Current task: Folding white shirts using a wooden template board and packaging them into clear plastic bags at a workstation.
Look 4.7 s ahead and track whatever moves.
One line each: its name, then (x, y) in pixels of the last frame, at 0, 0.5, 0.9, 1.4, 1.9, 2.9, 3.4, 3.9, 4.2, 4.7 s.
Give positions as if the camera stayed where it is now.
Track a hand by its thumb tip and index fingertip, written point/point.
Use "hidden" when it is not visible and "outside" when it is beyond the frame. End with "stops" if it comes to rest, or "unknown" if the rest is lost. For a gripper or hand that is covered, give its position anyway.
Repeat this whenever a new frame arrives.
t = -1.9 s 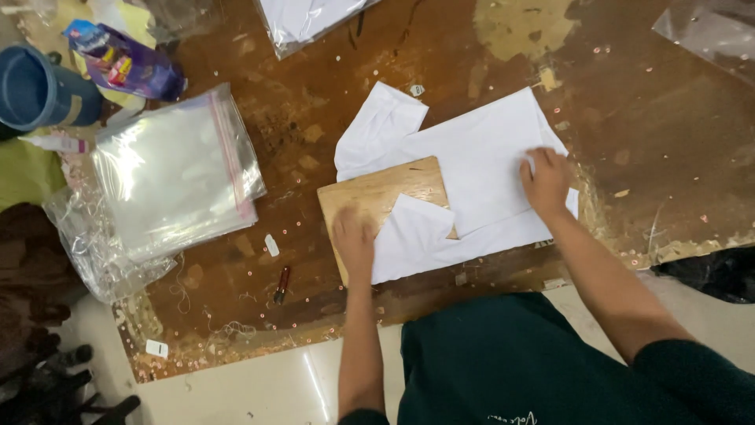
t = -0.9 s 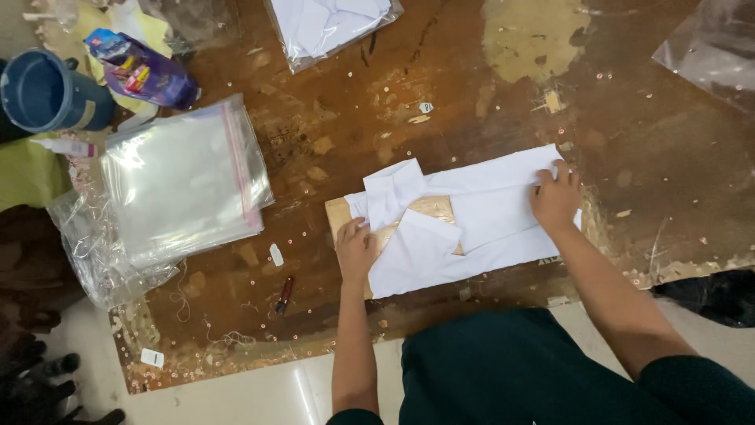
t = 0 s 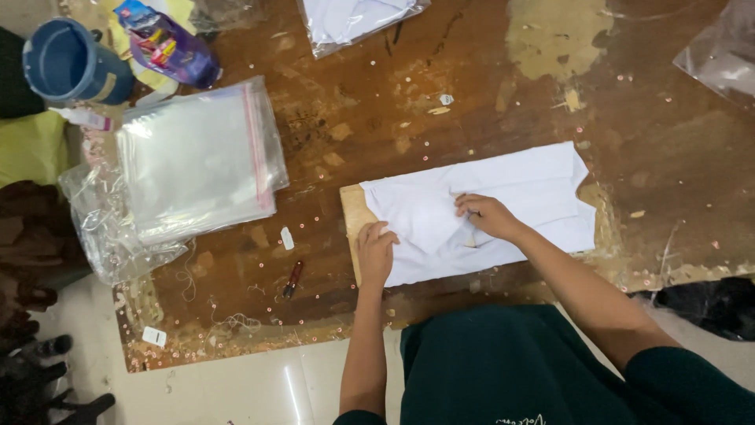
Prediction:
white shirt: (472, 215) (476, 214) (477, 216) (474, 212) (435, 231) (383, 207) (421, 218) (427, 213) stops
wooden template board: (403, 229) (403, 229) (403, 229) (403, 229) (403, 229) (405, 227) (430, 225) (436, 221) stops
left hand: (389, 239)/(396, 240) (432, 226)/(426, 206) (559, 272)/(560, 253) (585, 247)/(584, 241) (453, 285)/(451, 276) (360, 286)/(360, 292) (407, 291)/(402, 282) (416, 276)/(406, 273) (401, 260)/(390, 250) (425, 230)/(419, 212)
right hand: (472, 212)/(458, 211) (549, 178)/(567, 160) (571, 170)/(582, 153) (558, 154)/(562, 145) (439, 170)/(436, 172) (427, 171)/(419, 163) (483, 208)/(475, 198) (491, 206)/(496, 199) (496, 267)/(492, 269) (491, 278)/(486, 274)

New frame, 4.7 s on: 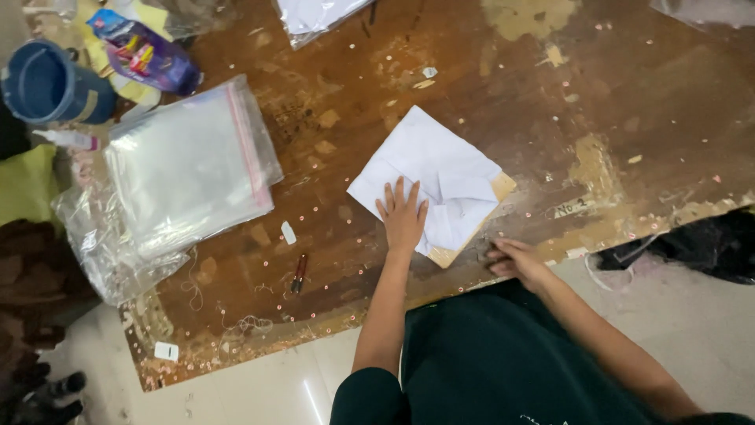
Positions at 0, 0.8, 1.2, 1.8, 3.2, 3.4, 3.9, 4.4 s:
white shirt: (425, 183) (427, 172) (428, 179) (459, 216) (413, 186) (418, 191) (419, 192) (493, 195)
wooden template board: (433, 189) (617, 200) (610, 127) stops
clear plastic bag: hidden hidden hidden hidden hidden hidden (177, 168) (378, 204)
left hand: (426, 201)/(417, 185) (446, 197)/(436, 182) (431, 222)/(398, 228) (450, 248)/(419, 236) (424, 214)/(428, 195) (303, 179)/(300, 172) (231, 185)/(232, 187) (424, 246)/(420, 238)
right hand: (499, 244)/(494, 242) (690, 211)/(690, 214) (511, 131)/(512, 116) (495, 210)/(496, 202) (416, 188)/(424, 195) (417, 190)/(427, 198) (415, 187)/(428, 193) (494, 202)/(503, 211)

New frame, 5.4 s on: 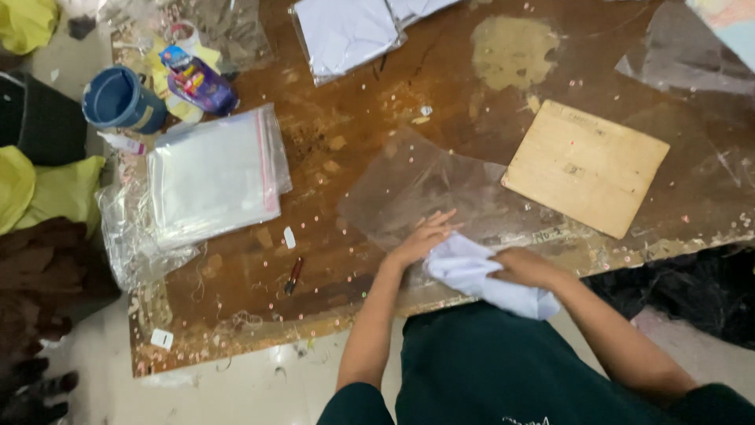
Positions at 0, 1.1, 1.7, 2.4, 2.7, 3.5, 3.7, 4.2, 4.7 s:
white shirt: (484, 274) (502, 263) (444, 196) (459, 215) (452, 202) (454, 204) (452, 207) (436, 173) (441, 178)
clear plastic bag: (425, 201) (440, 200) (444, 189) (451, 197) (450, 200) (454, 200) (452, 200) (440, 180) (441, 186)
left hand: (449, 229)/(462, 222) (460, 231)/(475, 228) (525, 283)/(534, 270) (442, 251)/(431, 236) (433, 250)/(409, 246) (448, 241)/(432, 233) (461, 279)/(425, 254) (422, 265)/(407, 241) (439, 239)/(440, 220)
right hand: (490, 274)/(487, 267) (513, 270)/(507, 263) (485, 247)/(489, 232) (458, 289)/(445, 262) (449, 268)/(440, 242) (492, 250)/(479, 259) (506, 252)/(510, 248) (489, 250)/(493, 231) (454, 251)/(454, 225)

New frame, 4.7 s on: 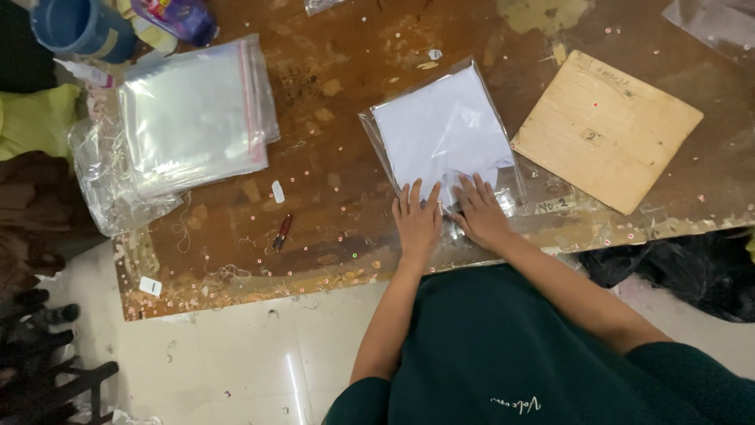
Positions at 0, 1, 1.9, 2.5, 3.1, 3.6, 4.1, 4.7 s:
white shirt: (444, 135) (435, 138) (435, 138) (435, 138) (435, 138) (435, 138) (435, 138) (429, 151)
left hand: (436, 203)/(439, 182) (419, 239)/(418, 227) (403, 221)/(412, 223) (391, 218)/(400, 222) (394, 216)/(390, 214) (383, 229)/(380, 218) (394, 224)/(391, 228) (443, 225)/(439, 199)
right hand: (451, 215)/(453, 187) (426, 242)/(424, 236) (414, 238)/(410, 234) (506, 213)/(507, 212) (505, 195)/(517, 178) (502, 195)/(510, 173) (509, 196)/(508, 198) (452, 229)/(442, 205)

